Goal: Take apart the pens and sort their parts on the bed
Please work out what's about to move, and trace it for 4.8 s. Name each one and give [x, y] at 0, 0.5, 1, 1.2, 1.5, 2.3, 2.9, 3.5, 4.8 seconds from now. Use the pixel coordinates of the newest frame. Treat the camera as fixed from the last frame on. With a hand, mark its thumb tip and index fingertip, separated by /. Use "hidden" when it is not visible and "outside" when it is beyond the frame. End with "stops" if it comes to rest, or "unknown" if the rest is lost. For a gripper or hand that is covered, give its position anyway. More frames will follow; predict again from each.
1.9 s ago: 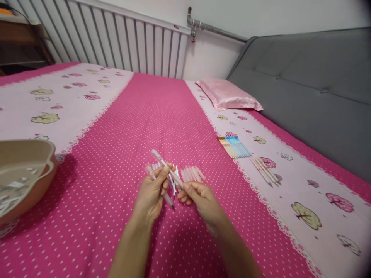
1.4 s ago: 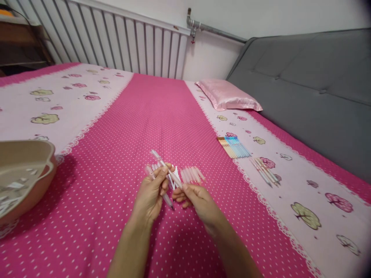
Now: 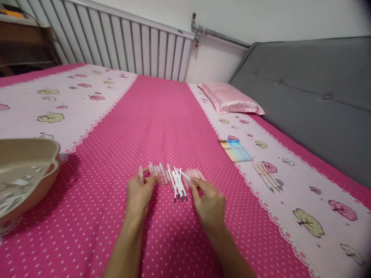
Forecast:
translucent pink pen: [189, 179] [206, 189] [205, 176] [205, 176] hidden hidden hidden hidden hidden
translucent pink pen: hidden hidden [162, 187] [164, 187] [168, 182] [173, 171] stops
right hand: [193, 185]/[190, 178] [209, 190]/[208, 185] [209, 179]/[207, 174] [210, 179]/[206, 174] [201, 178]/[196, 176] [183, 189]/[178, 191] [190, 184]/[185, 193] [186, 188]/[190, 185] [190, 183]/[187, 186]

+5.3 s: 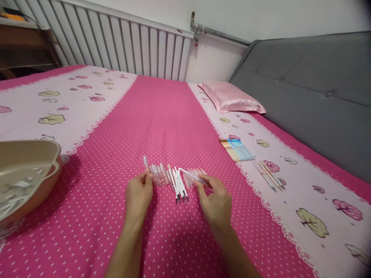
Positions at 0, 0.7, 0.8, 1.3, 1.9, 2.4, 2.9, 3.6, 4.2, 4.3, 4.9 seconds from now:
translucent pink pen: [194, 177] [219, 182] [218, 173] [233, 171] hidden hidden hidden hidden hidden hidden hidden
bunch of pale pink pens: [269, 175] [269, 175] [269, 175] [269, 175] [262, 170] [179, 159] [155, 181] [152, 181] [148, 180] stops
left hand: [155, 175]/[157, 178] [158, 178]/[155, 185] [158, 178]/[154, 182] [154, 174]/[145, 178] [151, 172]/[141, 171] [167, 164]/[169, 163] [166, 166]/[174, 170] [175, 170]/[178, 170] [170, 168]/[173, 168] stops
right hand: [199, 182]/[198, 177] [219, 184]/[219, 180] [220, 176]/[220, 172] [232, 171]/[233, 168] [260, 174]/[264, 174] [188, 171]/[185, 173] [179, 187]/[177, 190] [183, 185]/[177, 189] [181, 181]/[176, 192] [178, 185]/[179, 187] [178, 188]/[182, 182]

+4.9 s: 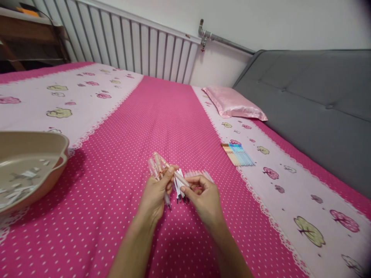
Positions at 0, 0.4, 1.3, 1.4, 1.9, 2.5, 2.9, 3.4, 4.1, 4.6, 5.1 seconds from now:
bunch of pale pink pens: [160, 175] [159, 175] [156, 177] [153, 176] [151, 170] [159, 172] [163, 178] [159, 178] [160, 178] [158, 178] [161, 180]
pale pink pen: [173, 171] [172, 170] [175, 177] [179, 178] [192, 182] [190, 180] hidden hidden hidden hidden hidden
left hand: [177, 167]/[178, 169] [177, 167]/[177, 169] [172, 164]/[168, 175] [168, 163]/[165, 175] [166, 175]/[163, 183] [169, 176]/[164, 186] [173, 171]/[177, 167] [172, 169]/[175, 168] stops
right hand: [181, 187]/[185, 182] [184, 179]/[178, 187] [190, 186]/[182, 190] [194, 185]/[186, 184] [197, 184]/[195, 180] [191, 181]/[191, 175] [175, 190]/[169, 194] [177, 188]/[175, 192] [178, 188]/[185, 180] [181, 183]/[180, 181] [185, 186]/[185, 186]

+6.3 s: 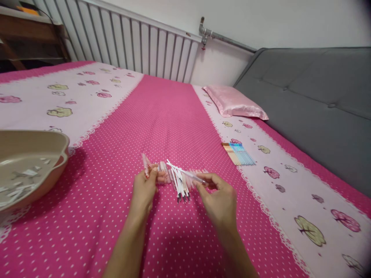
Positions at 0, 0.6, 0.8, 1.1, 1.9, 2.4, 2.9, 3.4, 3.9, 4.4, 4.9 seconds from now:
bunch of pale pink pens: [146, 167] [164, 172] [160, 170] [163, 174] [172, 168] stops
pale pink pen: [191, 175] [200, 190] [201, 176] [193, 179] hidden hidden hidden hidden hidden hidden hidden
left hand: [159, 169]/[162, 168] [170, 176]/[168, 178] [170, 174]/[169, 176] [164, 168]/[172, 165] [175, 166]/[179, 167] [175, 164]/[177, 166] [178, 167]/[182, 170] [179, 165]/[180, 169] stops
right hand: [197, 180]/[196, 177] [201, 191]/[201, 188] [205, 180]/[204, 174] [193, 182]/[193, 175] [185, 182]/[181, 190] [185, 182]/[178, 187] [186, 182]/[177, 193] [181, 186]/[179, 191] [184, 181]/[179, 187] [183, 183]/[181, 186] [183, 183]/[182, 185]

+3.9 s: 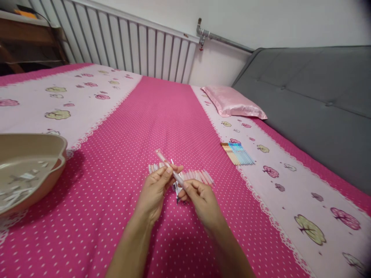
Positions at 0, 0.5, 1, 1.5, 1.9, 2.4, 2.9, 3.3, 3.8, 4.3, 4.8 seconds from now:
bunch of pale pink pens: [172, 169] [170, 168] [172, 169] [173, 169] [172, 169] [172, 169] [191, 175] [190, 182] [216, 183] [198, 180] hidden
left hand: [176, 166]/[179, 170] [174, 166]/[177, 168] [175, 166]/[178, 169] [177, 167]/[180, 169] [175, 166]/[179, 169] [175, 167]/[179, 169] [155, 165]/[158, 163] [161, 175]/[158, 173] [164, 175]/[157, 173] stops
right hand: [183, 182]/[178, 188] [181, 184]/[180, 187] [181, 184]/[181, 186] [181, 184]/[182, 187] [184, 181]/[179, 184] [183, 181]/[177, 188] [193, 180]/[192, 178] [193, 184]/[193, 183] [209, 184]/[211, 183] [196, 187]/[197, 184] [204, 180]/[204, 178]

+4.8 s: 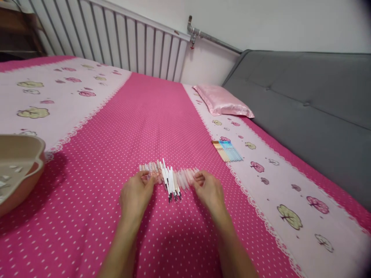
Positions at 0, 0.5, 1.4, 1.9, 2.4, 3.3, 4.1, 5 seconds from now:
bunch of orange pens with brown ends: [220, 151] [219, 149] [195, 159] [195, 165] [211, 163] [157, 172] [155, 174] [151, 173]
left hand: [156, 173]/[150, 173] [153, 172]/[149, 172] [149, 172]/[147, 172] [152, 173]/[150, 171] [157, 174]/[156, 172] [171, 171]/[178, 175] [172, 171]/[173, 171] [169, 169]/[169, 168]
right hand: [196, 179]/[196, 177] [222, 160]/[227, 156] [215, 164]/[210, 164] [229, 167]/[221, 172] [235, 165]/[230, 169] [169, 190]/[163, 194] [182, 188]/[175, 194] [179, 184]/[171, 196]

